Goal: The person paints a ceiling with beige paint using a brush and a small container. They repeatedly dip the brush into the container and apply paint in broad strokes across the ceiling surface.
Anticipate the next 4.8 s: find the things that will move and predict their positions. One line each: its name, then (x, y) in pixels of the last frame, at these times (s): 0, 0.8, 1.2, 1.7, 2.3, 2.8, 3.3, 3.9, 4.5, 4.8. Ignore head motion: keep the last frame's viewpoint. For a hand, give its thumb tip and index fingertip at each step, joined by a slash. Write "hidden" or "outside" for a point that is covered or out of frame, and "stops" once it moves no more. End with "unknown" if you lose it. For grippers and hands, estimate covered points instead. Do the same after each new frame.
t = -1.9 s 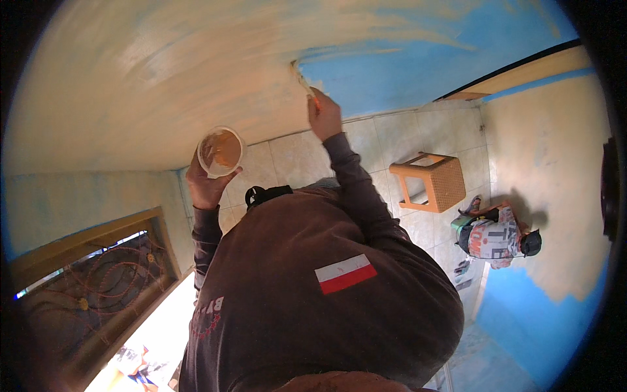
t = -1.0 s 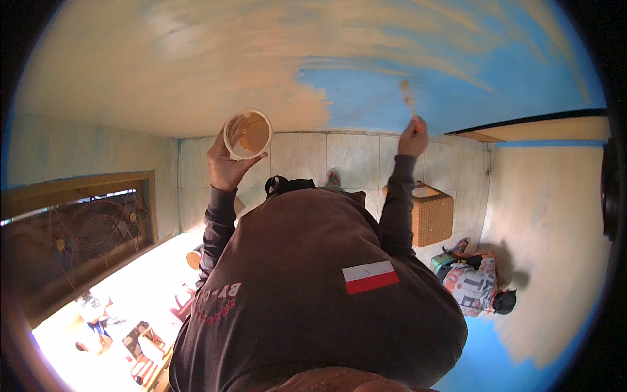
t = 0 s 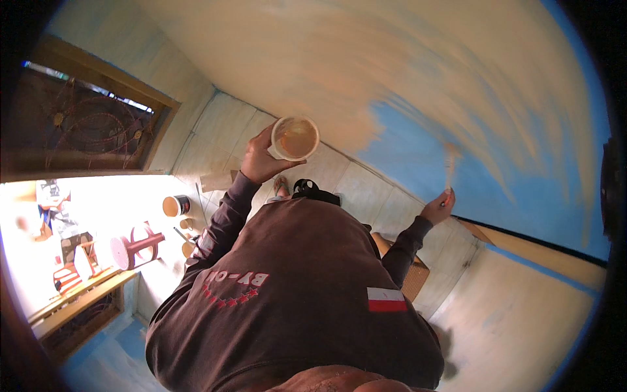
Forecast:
clear plastic cup of beige paint: (295, 139) (299, 145) (306, 146) (300, 144) (326, 155) (328, 161) (330, 162) (337, 133) (367, 92) (385, 80)
paintbrush with orange-tipped handle: (450, 172) (461, 184) (410, 139) (448, 196) (360, 171) (348, 157) (344, 156) (377, 149) (415, 107) (445, 90)
left hand: (303, 163)/(288, 121) (303, 167)/(289, 126) (306, 169)/(303, 126) (300, 167)/(300, 125) (320, 177)/(332, 137) (321, 181)/(335, 140) (325, 182)/(340, 142) (337, 156)/(337, 113) (377, 113)/(367, 74) (396, 97)/(379, 65)
right hand: (447, 191)/(450, 187) (460, 203)/(463, 200) (419, 158)/(423, 154) (448, 217)/(448, 212) (377, 180)/(379, 176) (349, 161)/(358, 159) (342, 159)/(350, 156) (403, 161)/(398, 160) (430, 143)/(430, 133) (455, 123)/(456, 113)

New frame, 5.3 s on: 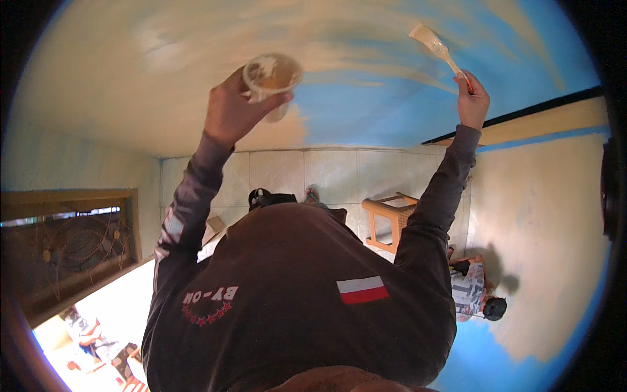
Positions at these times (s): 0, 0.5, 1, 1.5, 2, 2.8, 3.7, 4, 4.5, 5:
clear plastic cup of beige paint: (272, 81) (257, 105) (251, 104) (251, 104) (243, 109) (245, 110) (239, 114) stops
paintbrush with orange-tipped handle: (444, 55) (473, 69) (493, 80) (420, 47) (454, 91) (354, 64) (438, 52) (468, 73) (322, 33) (439, 45)
left hand: (287, 96)/(262, 68) (269, 128)/(249, 92) (263, 126)/(242, 92) (262, 125)/(242, 93) (252, 127)/(234, 99) (254, 128)/(236, 99) (250, 131)/(230, 105) stops
right hand: (460, 76)/(461, 69) (487, 88)/(485, 86) (488, 93)/(490, 91) (413, 56)/(419, 53) (452, 103)/(449, 100) (353, 85)/(358, 78) (451, 69)/(449, 65) (474, 88)/(474, 86) (344, 45)/(342, 38) (454, 61)/(451, 58)

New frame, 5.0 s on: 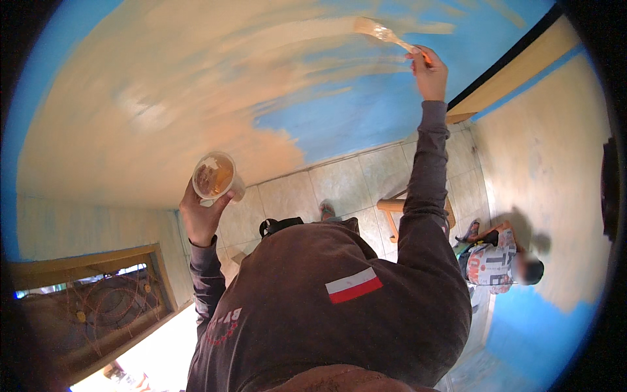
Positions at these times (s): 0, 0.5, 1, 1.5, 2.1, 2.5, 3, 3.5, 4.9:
paintbrush with orange-tipped handle: (394, 38) (470, 54) (475, 50) (364, 57) (244, 66) (374, 32) (459, 46) (474, 59) (529, 63)
left hand: (232, 192)/(206, 168) (231, 191)/(207, 165) (230, 192)/(207, 167) (231, 190)/(209, 162) (232, 191)/(206, 164) (231, 192)/(206, 168) (234, 192)/(208, 163) (231, 193)/(208, 163) (248, 205)/(215, 164)
right hand: (414, 50)/(410, 48) (480, 69)/(479, 66) (472, 58)/(472, 57) (368, 76)/(374, 66) (266, 73)/(268, 65) (400, 43)/(397, 40) (474, 63)/(471, 62) (483, 76)/(482, 75) (529, 76)/(529, 75)

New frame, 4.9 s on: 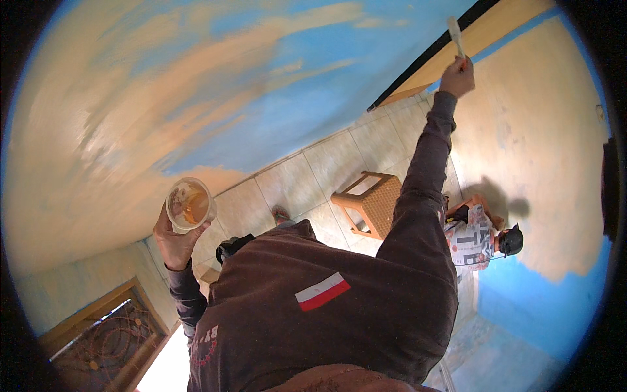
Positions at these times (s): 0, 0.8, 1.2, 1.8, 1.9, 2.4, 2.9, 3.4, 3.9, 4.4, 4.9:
clear plastic cup of beige paint: (190, 205) (184, 209) (183, 204) (187, 204) (184, 204) (186, 214) (182, 209) (177, 196) (162, 155) (163, 156) (166, 163)
paintbrush with orange-tipped handle: (458, 42) (253, 88) (213, 112) (203, 183) (201, 190) (180, 206) (186, 194) (207, 177) (213, 96) (316, 28) (368, 21)
left hand: (209, 222)/(179, 194) (203, 227)/(171, 195) (202, 219)/(169, 194) (202, 218)/(175, 197) (200, 218)/(172, 196) (201, 229)/(176, 199) (198, 223)/(170, 199) (192, 208)/(165, 186) (174, 161)/(154, 142) (176, 164)/(154, 145) unknown
right hand: (459, 55)/(460, 54) (262, 117)/(269, 100) (233, 136)/(233, 122) (222, 173)/(220, 172) (216, 178)/(215, 178) (179, 210)/(186, 202) (191, 185)/(196, 182) (226, 166)/(226, 170) (240, 113)/(238, 115) (336, 43)/(339, 37) (383, 49)/(385, 44)

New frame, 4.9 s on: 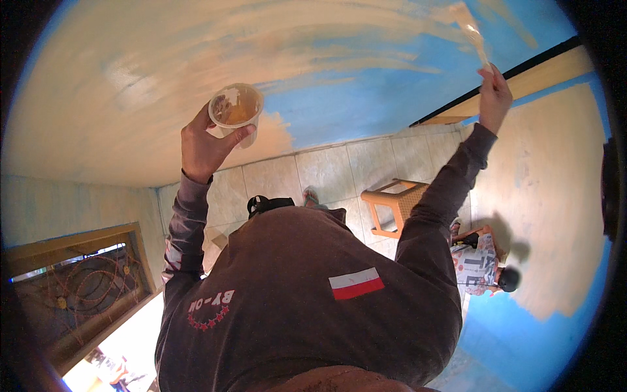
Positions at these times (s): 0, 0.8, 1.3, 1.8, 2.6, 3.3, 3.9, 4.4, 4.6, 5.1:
clear plastic cup of beige paint: (239, 101) (236, 115) (240, 119) (235, 123) (234, 126) (230, 127) (232, 128) (232, 129) (230, 130) (227, 131)
paintbrush with orange-tipped handle: (477, 40) (462, 47) (349, 32) (397, 34) (407, 28) (431, 31) (480, 61) (408, 25) (386, 28) (350, 4)
right hand: (484, 70)/(483, 65) (474, 61)/(475, 60) (374, 48)/(375, 39) (411, 46)/(414, 41) (423, 52)/(426, 44) (442, 42)/(444, 39) (480, 71)/(479, 71) (404, 30)/(406, 39) (381, 33)/(386, 40) (371, 17)/(374, 13)

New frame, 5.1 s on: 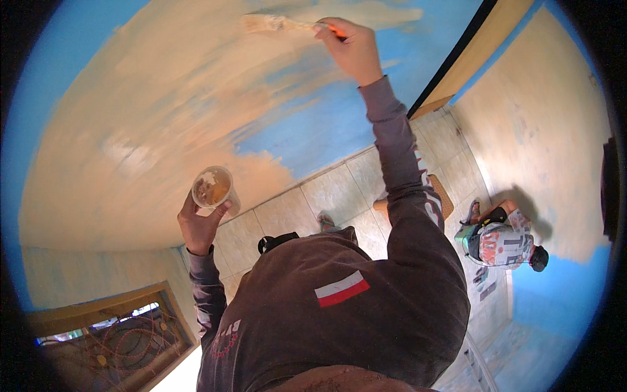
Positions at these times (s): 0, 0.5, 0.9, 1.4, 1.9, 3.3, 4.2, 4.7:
clear plastic cup of beige paint: (215, 190) (216, 191) (218, 191) (218, 190) (216, 192) (223, 194) (225, 203) (216, 208)
paintbrush with orange-tipped handle: (292, 24) (408, 16) (401, 32) (376, 34) (435, 42) (277, 71) (280, 82) (223, 68)
right hand: (318, 30)/(320, 24) (425, 27)/(427, 27) (420, 47)/(418, 44) (396, 42)/(397, 40) (445, 57)/(445, 58) (307, 73)/(308, 67) (302, 87)/(303, 83) (238, 66)/(244, 63)

